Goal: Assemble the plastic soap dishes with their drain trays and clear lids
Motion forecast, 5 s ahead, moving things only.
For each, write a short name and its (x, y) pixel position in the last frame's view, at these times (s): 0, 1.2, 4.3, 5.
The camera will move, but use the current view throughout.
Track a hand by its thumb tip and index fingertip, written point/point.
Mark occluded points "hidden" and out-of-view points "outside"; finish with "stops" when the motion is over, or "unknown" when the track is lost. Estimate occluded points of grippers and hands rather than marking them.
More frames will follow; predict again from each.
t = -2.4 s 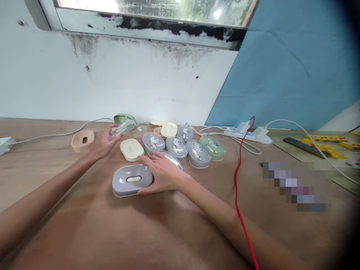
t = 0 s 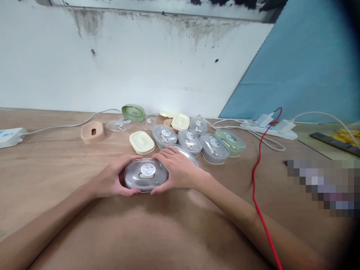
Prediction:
gray soap dish with cream base: (146, 177) (146, 178) (110, 143) (110, 143)
clear lid with sticker: (146, 173) (147, 173) (110, 138) (110, 138)
cream soap dish base: (142, 142) (142, 142) (142, 142) (141, 152)
left hand: (139, 190)/(144, 159) (138, 190)/(144, 159) (133, 168)/(135, 170) (131, 164)/(134, 150)

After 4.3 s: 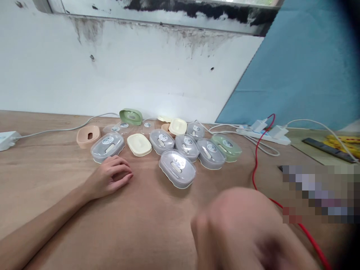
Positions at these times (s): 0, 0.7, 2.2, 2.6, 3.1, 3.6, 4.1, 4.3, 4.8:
cream soap dish base: (139, 144) (137, 157) (147, 187) (147, 187) (147, 187) (147, 187) (145, 200) (144, 197) (142, 197)
pink slotted drain tray: (88, 137) (88, 137) (86, 137) (76, 136) (149, 182) (146, 182) (146, 183) (145, 180) (143, 179)
left hand: (130, 174)/(131, 176) (127, 170)/(131, 155) (86, 141)/(79, 147) (85, 140)/(69, 145) (136, 206)/(134, 186) (131, 200)/(139, 166) (131, 197)/(141, 165) (131, 194)/(141, 164) (130, 193)/(140, 163)

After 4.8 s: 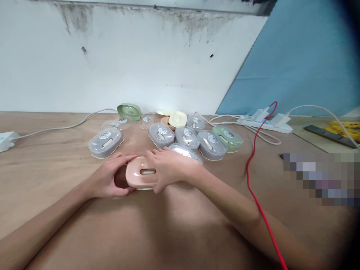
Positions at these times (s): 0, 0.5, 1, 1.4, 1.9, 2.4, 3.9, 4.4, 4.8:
cream soap dish base: (145, 189) (140, 193) (140, 197) stops
pink slotted drain tray: (144, 173) (141, 176) (140, 179) (140, 180) (141, 182) (142, 184) (145, 183) stops
clear lid with sticker: (123, 121) (123, 121) (123, 121) (123, 121) (123, 121) (123, 121) (124, 125) (126, 116) (132, 149)
left hand: (132, 187)/(141, 157) (127, 190)/(137, 161) (126, 192)/(137, 163) (126, 194)/(139, 163) (128, 196)/(143, 165) (132, 201)/(142, 166) (135, 128)/(131, 129) (133, 122)/(121, 113) (126, 157)/(123, 140)
right hand: (156, 190)/(149, 166) (148, 196)/(141, 167) (149, 197)/(142, 171) (150, 198)/(142, 172) (155, 204)/(147, 175) (150, 209)/(145, 179) (148, 200)/(152, 181) (147, 201)/(153, 181) unknown

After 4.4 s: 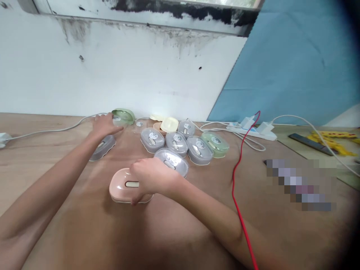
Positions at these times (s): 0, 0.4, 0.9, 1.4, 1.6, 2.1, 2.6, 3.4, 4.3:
pink slotted drain tray: (129, 185) (129, 185) (129, 185) (130, 184) (130, 183) (126, 175) (126, 176) (126, 175) (124, 154)
clear lid with sticker: (118, 120) (120, 153) (130, 180) (131, 179) (131, 178) (126, 170) (126, 170) (127, 169) (124, 148)
left hand: (125, 126)/(115, 117) (114, 160)/(113, 143) (124, 197)/(129, 163) (122, 201)/(128, 162) (123, 201)/(130, 163) (119, 189)/(124, 159) (120, 188)/(125, 158) (120, 190)/(124, 157) (117, 167)/(122, 153)

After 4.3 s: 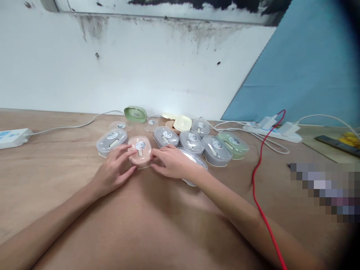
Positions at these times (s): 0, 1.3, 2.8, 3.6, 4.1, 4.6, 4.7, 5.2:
pink slotted drain tray: (139, 152) (134, 145) stops
clear lid with sticker: (140, 147) (134, 140) stops
cream soap dish base: (183, 123) (184, 123) (156, 184) stops
pink slotted drain tray: (170, 124) hidden (172, 126) (174, 127) (174, 127) (184, 105) (191, 92) (153, 158)
left hand: (133, 165)/(138, 151) (182, 121)/(178, 119) (151, 167)/(156, 168) (152, 170)/(157, 169) (152, 171)/(158, 168) (151, 191)/(158, 165) (148, 188)/(155, 163) (127, 169)/(142, 154)
right hand: (153, 164)/(152, 162) (161, 151)/(163, 152) (179, 124)/(175, 124) (175, 132)/(177, 130) (174, 134)/(179, 132) (179, 117)/(188, 112) (180, 105)/(191, 104) (149, 166)/(165, 164)

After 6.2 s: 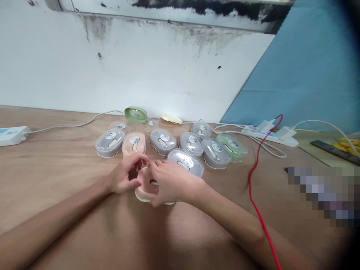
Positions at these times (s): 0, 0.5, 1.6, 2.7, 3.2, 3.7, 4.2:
cream soap dish base: (143, 200) (150, 201) (150, 198) (143, 194) stops
pink slotted drain tray: (149, 184) (151, 183) (151, 181) (158, 182) stops
clear lid with sticker: (119, 126) (119, 126) (119, 126) (124, 125) (137, 113) (142, 162) (155, 171)
left hand: (143, 184)/(148, 165) (143, 195)/(153, 167) (143, 193)/(153, 164) (132, 121)/(122, 117) (148, 118)/(136, 109) (152, 174)/(144, 145) (149, 190)/(148, 151)
right hand: (153, 204)/(153, 182) (160, 204)/(149, 175) (159, 203)/(148, 173) (149, 195)/(148, 179) (148, 197)/(148, 173) (155, 186)/(154, 164) (160, 157)/(148, 151)

